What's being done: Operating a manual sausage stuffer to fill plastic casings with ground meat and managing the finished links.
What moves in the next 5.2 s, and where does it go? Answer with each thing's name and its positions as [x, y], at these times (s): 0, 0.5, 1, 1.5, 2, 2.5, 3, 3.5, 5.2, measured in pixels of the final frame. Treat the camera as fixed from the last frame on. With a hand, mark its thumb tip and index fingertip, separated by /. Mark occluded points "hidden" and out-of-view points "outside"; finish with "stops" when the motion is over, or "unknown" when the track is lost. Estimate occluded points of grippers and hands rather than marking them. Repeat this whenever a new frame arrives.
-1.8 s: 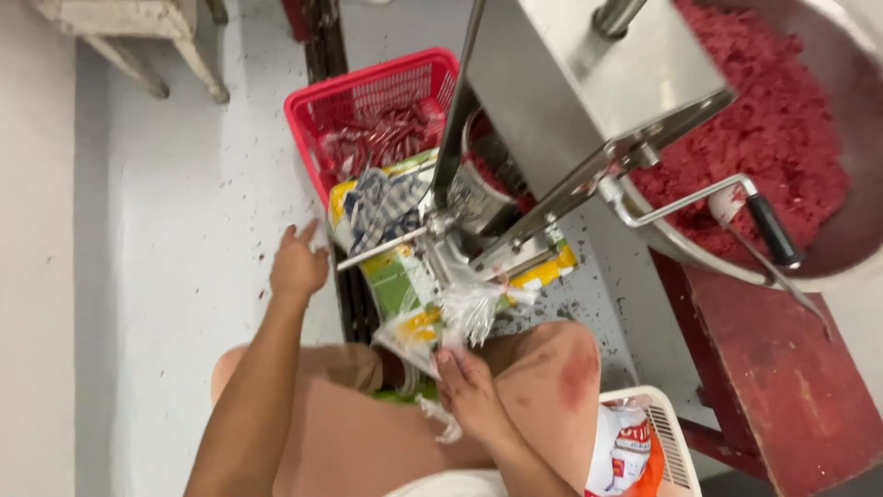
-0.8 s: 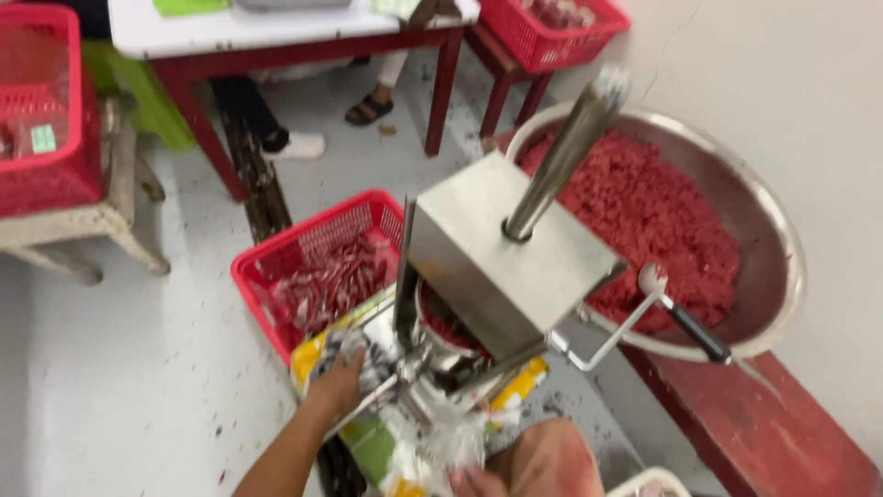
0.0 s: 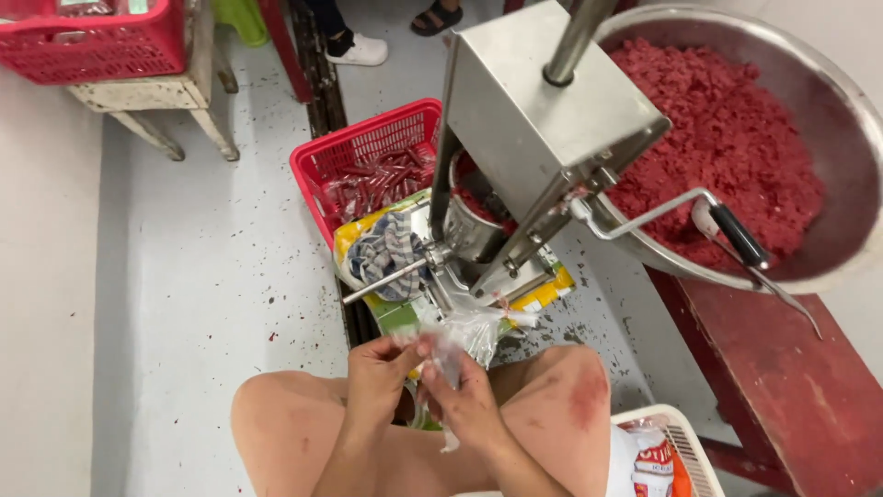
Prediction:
bunch of clear plastic casings: [444, 376] [463, 375] [566, 347] [576, 358] [533, 362] [422, 384] [418, 378] [475, 351] hidden
single clear plastic casing: [411, 337] [424, 361] [350, 342] [347, 361] [377, 363] [376, 380] [387, 392] [338, 336] [405, 275]
left hand: [429, 344]/[429, 340] [403, 336]/[412, 334] [364, 336]/[348, 338] [345, 337]/[357, 334] [385, 358]/[366, 322] [399, 378]/[362, 324] [408, 404]/[419, 394] [345, 342]/[341, 332] [406, 279]/[402, 287]
right hand: [427, 367]/[420, 342] [475, 345]/[460, 354] [584, 334]/[587, 329] [588, 347]/[587, 342] [528, 357]/[529, 336] [398, 385]/[402, 367] [405, 381]/[402, 383] [470, 350]/[455, 342] unknown

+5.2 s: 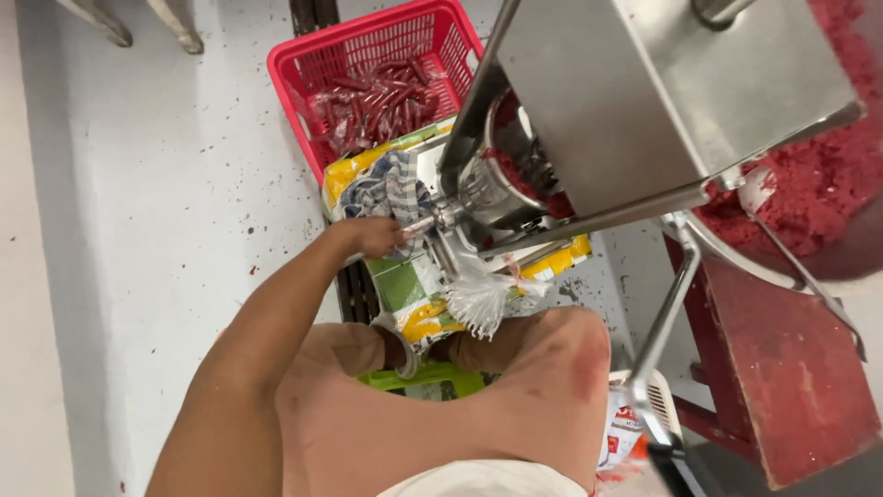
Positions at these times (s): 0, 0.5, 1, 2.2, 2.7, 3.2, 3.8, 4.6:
bunch of clear plastic casings: hidden [844, 494] [557, 434] [799, 494] [729, 416] [682, 364] [476, 338] [516, 381]
metal crank with black grip: hidden [726, 489] [568, 386] [659, 375] [653, 317] [649, 279] [642, 261] [642, 261]
single clear plastic casing: [406, 231] [385, 266] [378, 237] [354, 256] [337, 265] [278, 273] hidden hidden
single clear plastic casing: hidden hidden hidden hidden hidden hidden [437, 309] [338, 294]
left hand: [407, 236]/[401, 243] [390, 248]/[383, 254] [390, 240]/[376, 243] [379, 250]/[374, 257] [374, 253]/[363, 258] [328, 271]/[325, 273] [377, 308]/[423, 292] [344, 281]/[333, 274]

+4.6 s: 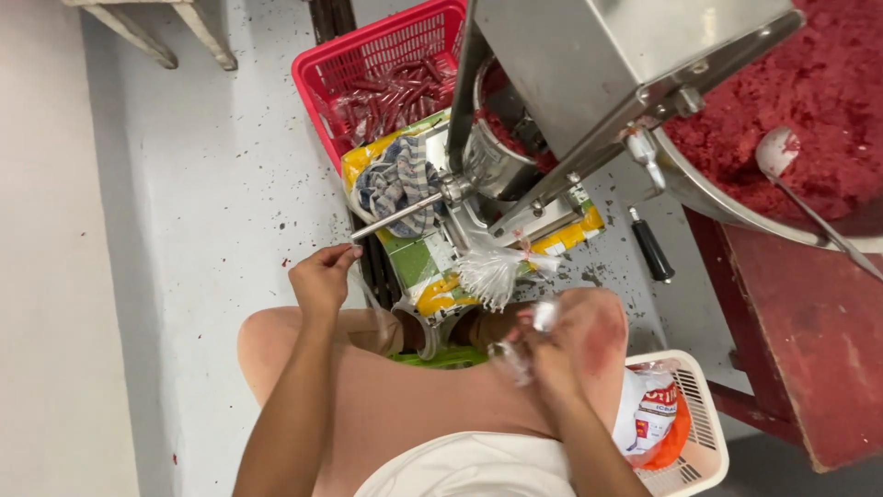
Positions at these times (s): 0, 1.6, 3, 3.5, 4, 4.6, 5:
bunch of clear plastic casings: [527, 342] hidden hidden hidden [496, 343] [455, 331] [436, 324]
metal crank with black grip: [640, 207] hidden hidden [590, 242] [607, 217] stops
single clear plastic casing: [356, 265] [407, 214] [359, 233] [314, 234] hidden hidden hidden
left hand: [361, 252]/[351, 246] [410, 221]/[406, 222] [382, 230]/[377, 235] [335, 236]/[328, 250] [423, 260]/[431, 254] [436, 312]/[440, 312] [419, 303]/[437, 294]

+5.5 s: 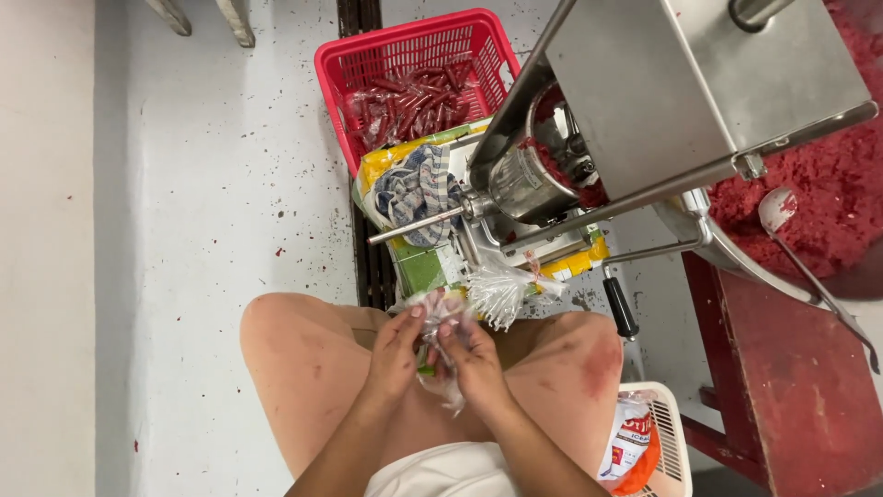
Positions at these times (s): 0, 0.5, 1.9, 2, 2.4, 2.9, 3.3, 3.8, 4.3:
bunch of clear plastic casings: [444, 342] [447, 349] [585, 371] [585, 373] [601, 368] [600, 370] [652, 339] [739, 298] [830, 256]
metal crank with black grip: [628, 257] [628, 257] [628, 257] [628, 257] [628, 257] [628, 257] [628, 257] [700, 339] [790, 226]
single clear plastic casing: hidden [420, 312] [359, 255] [359, 255] [359, 259] [355, 256] [374, 240] [415, 223] [433, 221]
left hand: [422, 311]/[443, 325] [420, 317]/[436, 293] [363, 241]/[357, 240] [363, 242]/[359, 241] [363, 244]/[360, 249] [362, 242]/[357, 246] [388, 246]/[369, 248] [411, 237]/[401, 232] [433, 231]/[425, 231]
right hand: [442, 329]/[433, 325] [446, 331]/[442, 312] [589, 338]/[588, 335] [600, 338]/[600, 335] [610, 335]/[609, 333] [607, 338]/[606, 334] [676, 310]/[649, 303] [749, 466]/[738, 411] [824, 267]/[852, 276]

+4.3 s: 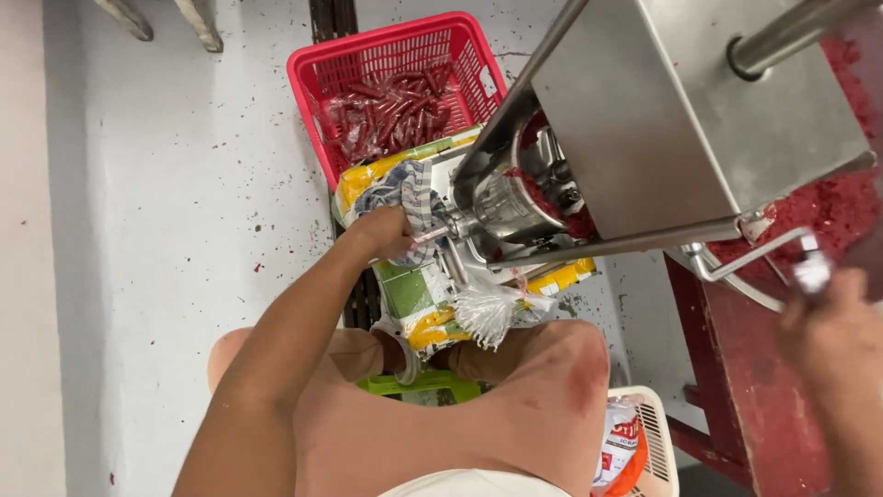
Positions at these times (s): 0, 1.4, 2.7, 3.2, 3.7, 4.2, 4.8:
bunch of clear plastic casings: [811, 276] hidden [454, 399] [475, 385] [539, 398] [549, 400] [553, 396]
metal crank with black grip: [773, 246] hidden [588, 293] stops
single clear plastic casing: [417, 239] [374, 251] hidden hidden hidden hidden hidden
single clear plastic casing: hidden hidden hidden [402, 346] [333, 289] [341, 285] [343, 272]
left hand: [416, 249]/[408, 249] [383, 252]/[380, 260] [434, 362]/[446, 345] [377, 303]/[379, 297] [336, 273]/[327, 269] [341, 277]/[335, 274] [347, 276]/[340, 270]

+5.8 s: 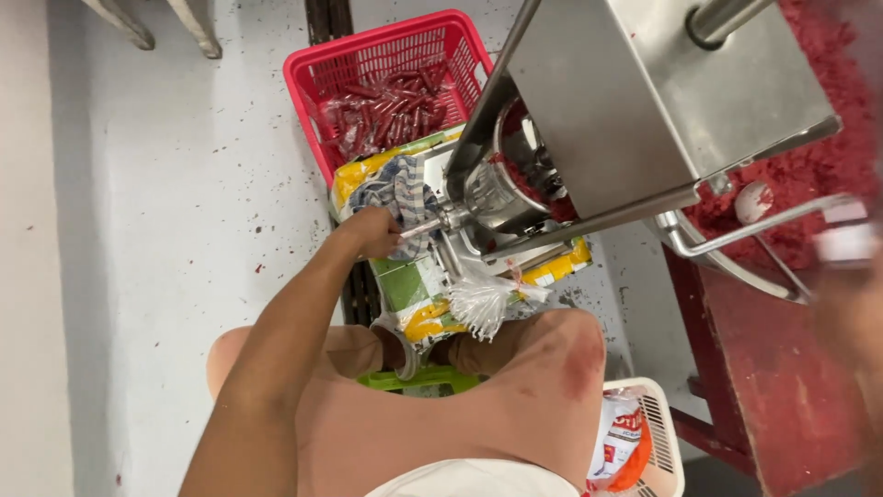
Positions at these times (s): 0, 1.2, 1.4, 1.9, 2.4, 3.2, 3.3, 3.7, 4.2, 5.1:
bunch of clear plastic casings: hidden [679, 291] [771, 322] [452, 369] [423, 364] [420, 366] [440, 381] [545, 370] [618, 371] [660, 373]
metal crank with black grip: [800, 211] [658, 263] [754, 230] [792, 225] stops
single clear plastic casing: [406, 233] [356, 252] [274, 275] hidden hidden hidden hidden hidden hidden hidden
single clear plastic casing: hidden hidden hidden hidden hidden [408, 354] [397, 350] [332, 284] [340, 270] [339, 279]
left hand: [403, 240]/[398, 242] [367, 259]/[366, 250] [324, 278]/[316, 283] [424, 294]/[432, 285] [428, 355]/[419, 333] [411, 331]/[424, 325] [385, 309]/[385, 303] [332, 273]/[324, 268] [342, 265]/[335, 255] [336, 272]/[341, 273]
right hand: [817, 273]/[842, 230] [668, 289]/[662, 297] [853, 311]/[803, 302] [460, 356]/[443, 351] [411, 392]/[403, 362] [432, 355]/[423, 369] [449, 344]/[438, 357] [570, 335]/[558, 341] [644, 347]/[634, 347] [677, 352]/[666, 355]

